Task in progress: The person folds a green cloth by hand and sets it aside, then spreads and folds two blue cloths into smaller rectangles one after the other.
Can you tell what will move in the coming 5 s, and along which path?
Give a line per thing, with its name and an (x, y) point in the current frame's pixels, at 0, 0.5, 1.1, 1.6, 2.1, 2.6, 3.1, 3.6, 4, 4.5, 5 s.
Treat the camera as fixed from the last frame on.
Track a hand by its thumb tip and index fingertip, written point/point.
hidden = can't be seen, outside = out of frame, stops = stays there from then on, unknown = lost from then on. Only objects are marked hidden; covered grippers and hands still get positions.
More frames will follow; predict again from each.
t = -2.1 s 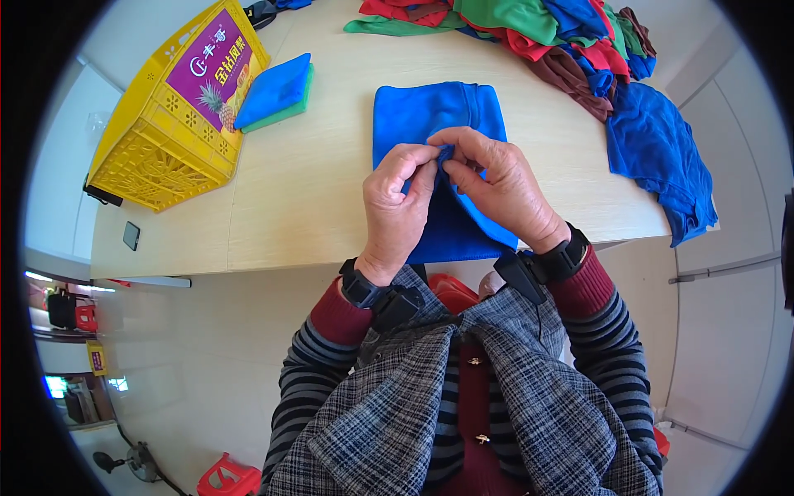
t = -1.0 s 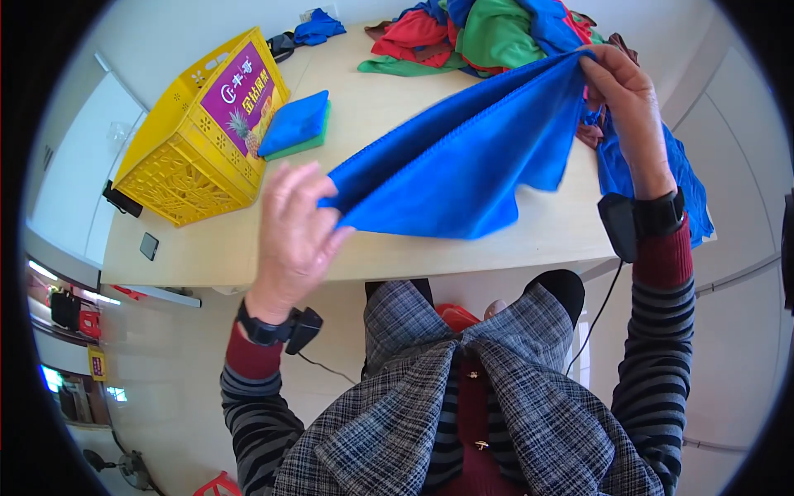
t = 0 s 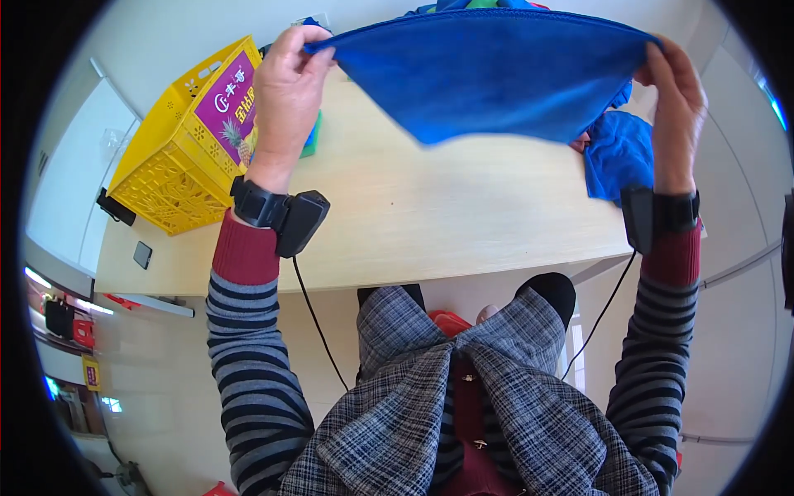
blue cloth: (486, 77) (447, 199) (483, 196) (472, 192) (437, 200) (433, 200) stops
left hand: (332, 57)/(331, 48) (355, 263)/(357, 256) (500, 280)/(505, 272) (368, 205)/(356, 209) (343, 242)/(333, 232) unknown
right hand: (644, 58)/(639, 43) (534, 258)/(531, 251) (582, 169)/(581, 161) (497, 246)/(507, 220) (398, 266)/(404, 230) (469, 245)/(483, 211) (447, 220)/(458, 187) (486, 199)/(497, 170) (476, 186)/(486, 159) (468, 168)/(480, 143) (475, 163)/(489, 140)

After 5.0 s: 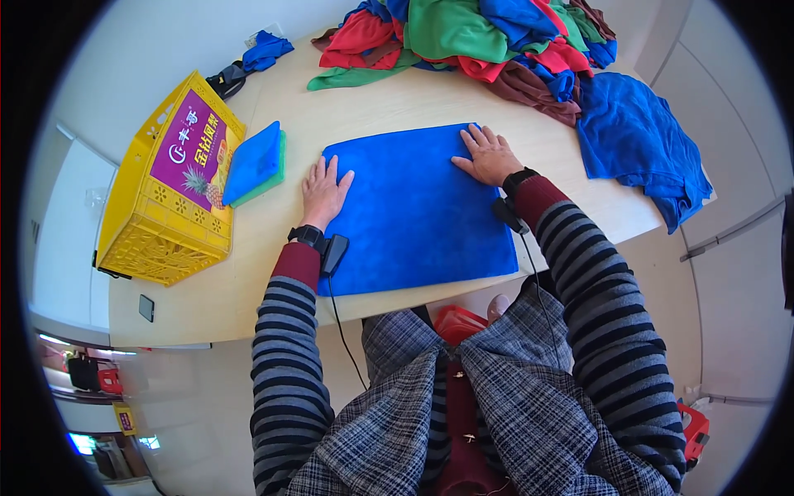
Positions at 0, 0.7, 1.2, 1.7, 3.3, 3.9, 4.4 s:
blue cloth: (412, 205) (415, 208) (422, 217) (420, 216) (418, 214) (426, 223) (418, 226)
left hand: (352, 175)/(333, 156) (385, 261)/(370, 228) (415, 240)/(412, 202) (358, 180)/(348, 155) unknown

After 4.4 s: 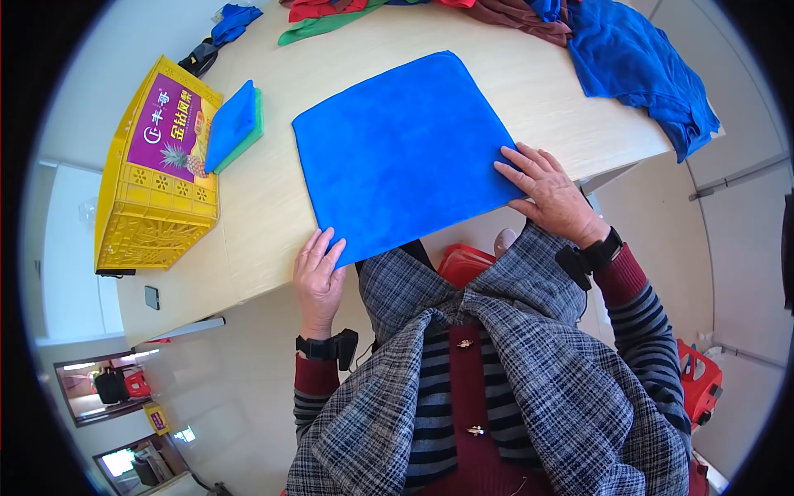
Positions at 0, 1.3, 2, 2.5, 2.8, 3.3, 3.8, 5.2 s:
blue cloth: (401, 154) (385, 163) (393, 170) (393, 169) (400, 166) (389, 164) (394, 164) (401, 164)
left hand: (341, 263)/(343, 241) (354, 224)/(333, 188) (361, 193)/(339, 159) (348, 160)/(331, 131) unknown
right hand: (507, 209)/(497, 162) (443, 209)/(436, 159) (413, 125)/(420, 88) (387, 116)/(393, 82) (409, 91)/(421, 61) (462, 206)/(458, 164) (453, 114)/(446, 90) (498, 240)/(473, 187)

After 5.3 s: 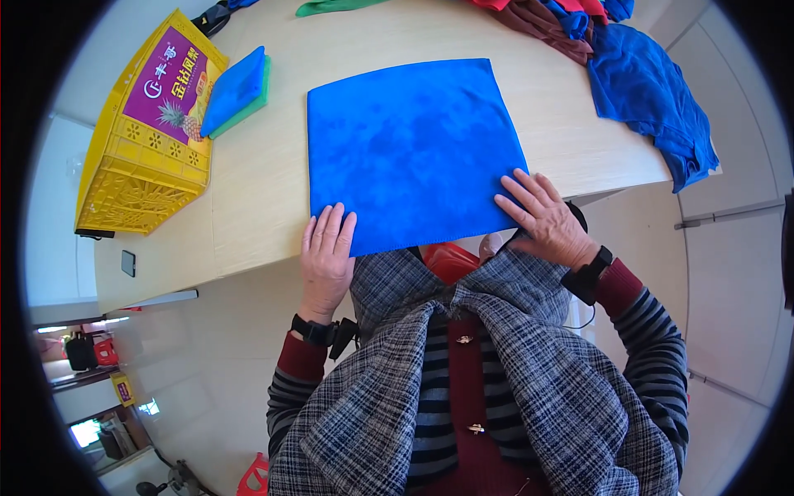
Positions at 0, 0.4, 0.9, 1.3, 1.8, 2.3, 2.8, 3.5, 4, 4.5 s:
blue cloth: (413, 153) (413, 151) (406, 158) (407, 134) (409, 149) (403, 150) (407, 149) (410, 148) (388, 157) (409, 159)
left hand: (346, 247)/(354, 214) (327, 245)/(339, 226) (307, 215)/(304, 204) (328, 121)/(319, 118) (320, 144)/(309, 151) (310, 151)/(303, 158) (324, 168)/(297, 160) (328, 179)/(308, 169) (400, 185)/(389, 154) (367, 180)/(346, 147)
right hand: (512, 242)/(495, 194) (526, 207)/(505, 177) (526, 191)/(517, 179) (492, 101)/(491, 108) (502, 133)/(506, 138) (504, 131)/(513, 135) (523, 139)/(529, 124) (524, 135)/(527, 118) (373, 197)/(371, 153) (463, 150)/(474, 113)

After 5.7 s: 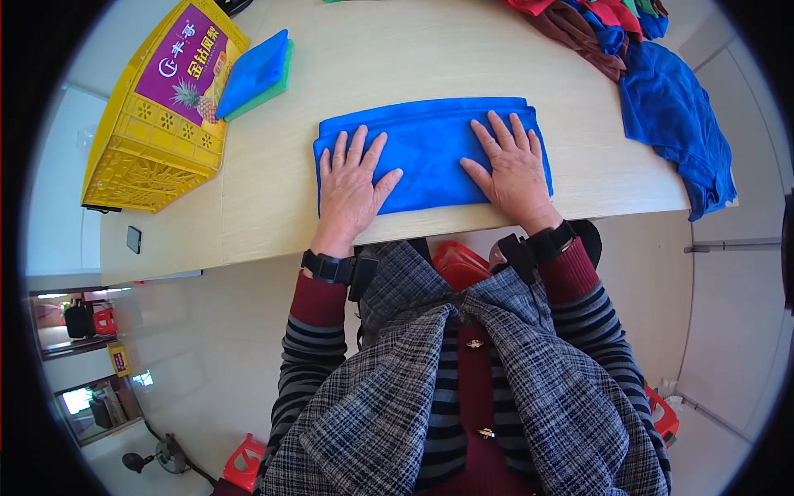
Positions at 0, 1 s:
left hand: (399, 175)/(383, 136) (379, 178)/(365, 147)
right hand: (464, 159)/(476, 120) (506, 162)/(513, 130)

